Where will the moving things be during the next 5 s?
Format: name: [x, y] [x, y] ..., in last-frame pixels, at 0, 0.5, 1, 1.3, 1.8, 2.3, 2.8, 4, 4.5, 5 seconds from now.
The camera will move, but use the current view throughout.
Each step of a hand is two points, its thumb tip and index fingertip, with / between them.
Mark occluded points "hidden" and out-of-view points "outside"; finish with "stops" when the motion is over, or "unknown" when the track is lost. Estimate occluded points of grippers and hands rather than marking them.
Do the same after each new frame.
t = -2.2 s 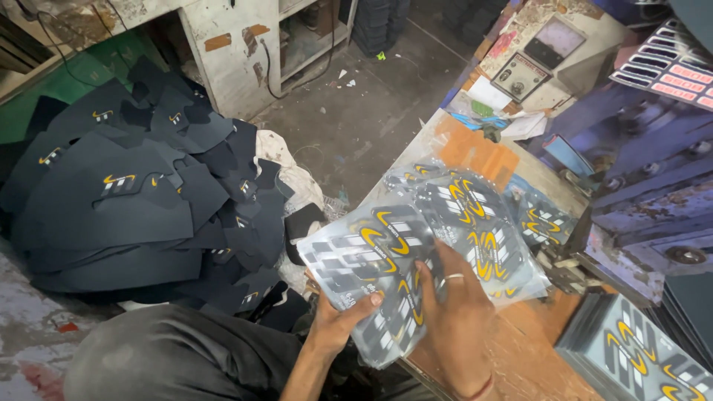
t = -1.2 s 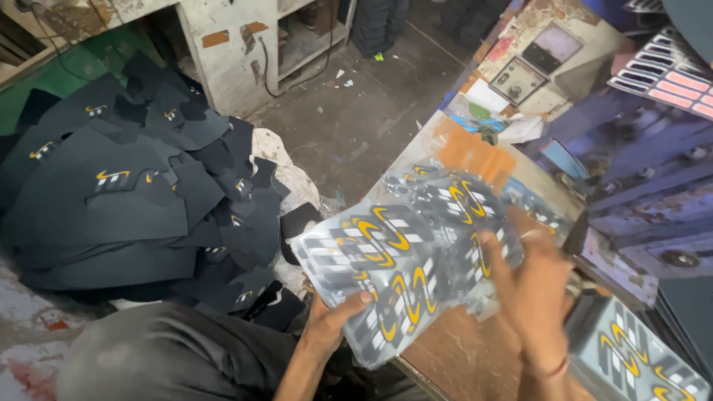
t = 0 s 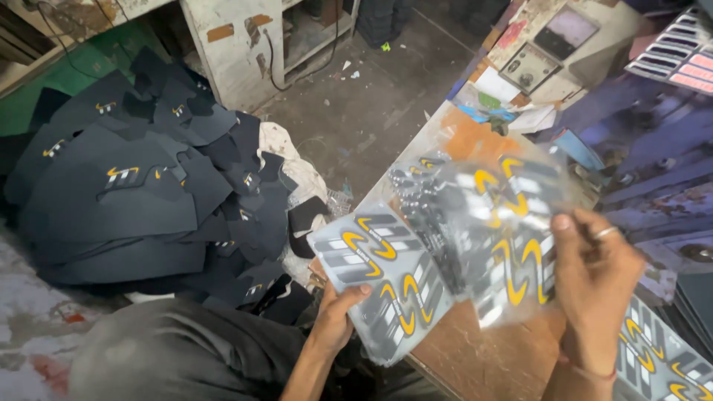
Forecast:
left hand: [365, 290]/[366, 260] [379, 296]/[370, 262] [383, 299]/[381, 271] [363, 294]/[363, 261] [372, 296]/[370, 266] [386, 299]/[382, 269] [384, 300]/[382, 269] [387, 303]/[389, 276] [377, 301]/[376, 271] [383, 304]/[379, 270]
right hand: [553, 218]/[554, 210] [434, 262]/[449, 246] [430, 262]/[445, 245] [511, 243]/[519, 230] [470, 258]/[473, 247] [433, 264]/[447, 243] [455, 255]/[470, 233] [479, 250]/[498, 230] [530, 226]/[555, 212] [522, 254]/[523, 240]

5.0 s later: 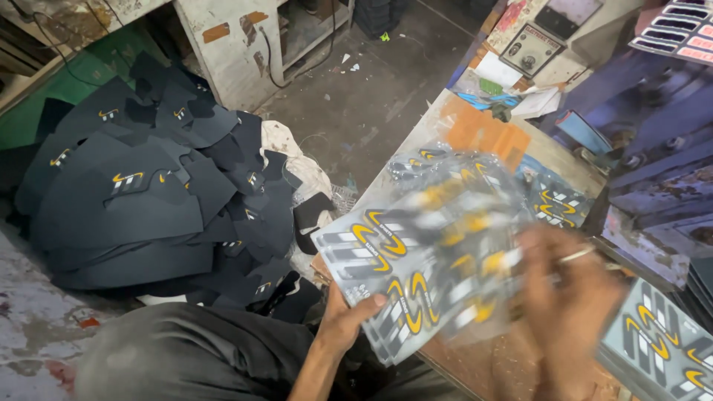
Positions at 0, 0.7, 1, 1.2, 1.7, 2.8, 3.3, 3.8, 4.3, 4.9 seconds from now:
thin stack of printed logo transfer sheets: [379, 281] [386, 278] [392, 283] [377, 281] [381, 279] [393, 281] [386, 282] [382, 278] stops
left hand: [382, 299]/[378, 265] [375, 295]/[372, 261] [392, 298]/[390, 269] [379, 297]/[373, 261] [389, 292]/[385, 265] [388, 292]/[390, 270] [381, 290]/[383, 271] [374, 283]/[378, 265] stops
right hand: [519, 243]/[521, 229] [544, 221]/[552, 211] [451, 252]/[470, 235] [505, 245]/[507, 235] [423, 267]/[439, 246] [454, 251]/[474, 227] [500, 223]/[527, 204] [524, 215]/[549, 198] [515, 241]/[521, 241] [513, 238]/[520, 238]

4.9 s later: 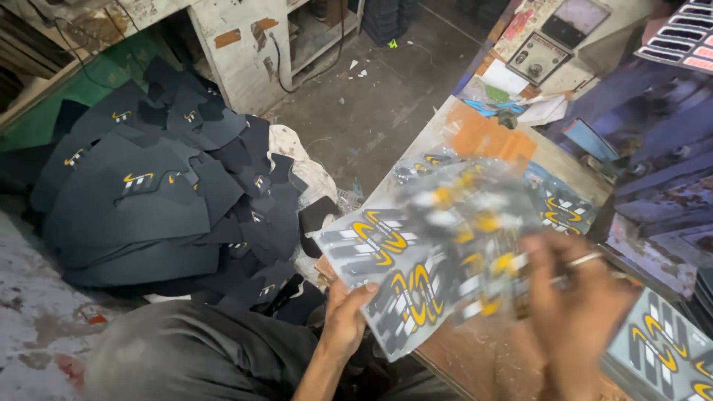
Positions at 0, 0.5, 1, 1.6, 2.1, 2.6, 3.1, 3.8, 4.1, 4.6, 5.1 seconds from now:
thin stack of printed logo transfer sheets: [383, 278] [378, 280] [390, 277] [390, 279] [388, 282] [392, 271] [387, 278] [396, 274] [391, 269] [402, 283] hidden
left hand: [375, 285]/[379, 266] [378, 286]/[380, 267] [387, 284]/[385, 267] [386, 283]/[385, 267] [392, 283]/[390, 273] [373, 274]/[380, 263] [368, 273]/[377, 263] [371, 272]/[378, 267] [372, 275]/[373, 265] [366, 277]/[373, 266] [345, 277]/[369, 258]
right hand: [519, 240]/[526, 240] [489, 255]/[495, 243] [442, 266]/[459, 243] [456, 263]/[469, 250] [429, 266]/[449, 245] [537, 224]/[554, 211] [536, 236]/[544, 229] [528, 217]/[555, 202] [449, 264]/[462, 252] [474, 268]/[492, 238] [606, 326]/[631, 314]

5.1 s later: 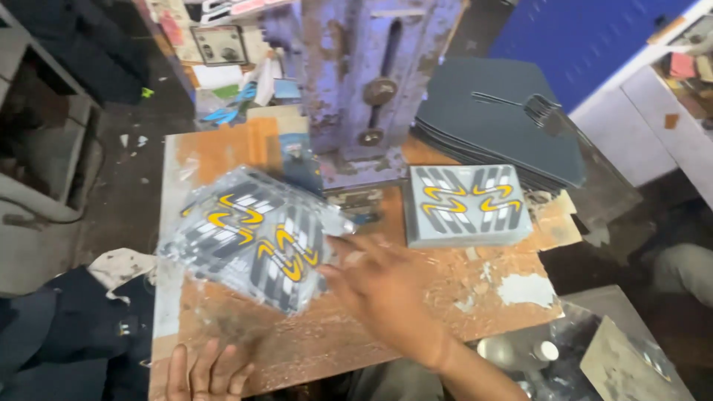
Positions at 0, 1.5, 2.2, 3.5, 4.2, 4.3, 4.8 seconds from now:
thick stack of printed logo transfer sheets: [468, 203] [448, 300] [438, 258] [472, 272] [438, 273] [361, 310] [284, 320]
left hand: [175, 393]/[185, 354] [489, 346]/[445, 323] [423, 332]/[416, 344] [464, 312]/[405, 288] outside/[368, 344] outside/[331, 342] [241, 391]/[247, 348]
right hand: [337, 266]/[341, 244] [472, 255]/[465, 222] [473, 281]/[483, 258] [475, 274]/[485, 243] [441, 290]/[440, 260] [359, 319]/[353, 277] [266, 298]/[268, 283]

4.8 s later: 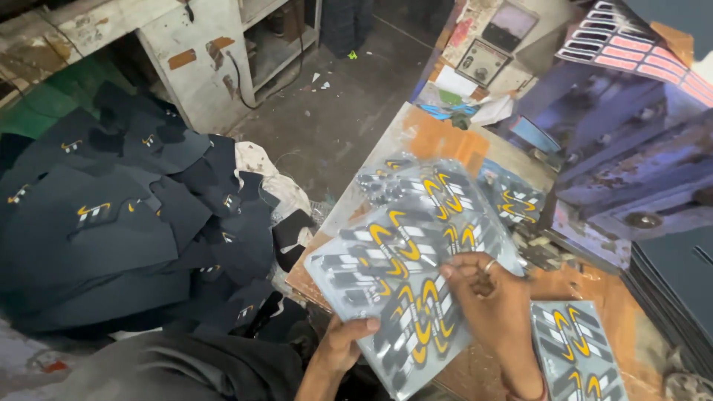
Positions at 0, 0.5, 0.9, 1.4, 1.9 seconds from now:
thick stack of printed logo transfer sheets: [396, 295] [377, 294] [371, 293] [366, 298] [353, 291]
left hand: [371, 321]/[385, 294] [365, 315]/[371, 282] [359, 313]/[364, 278] [354, 312]/[358, 279] [362, 315]/[358, 274]
right hand: [448, 271]/[454, 261] [460, 249]/[482, 226] [447, 254]/[450, 241] [472, 246]/[475, 240] [430, 271]/[442, 253]

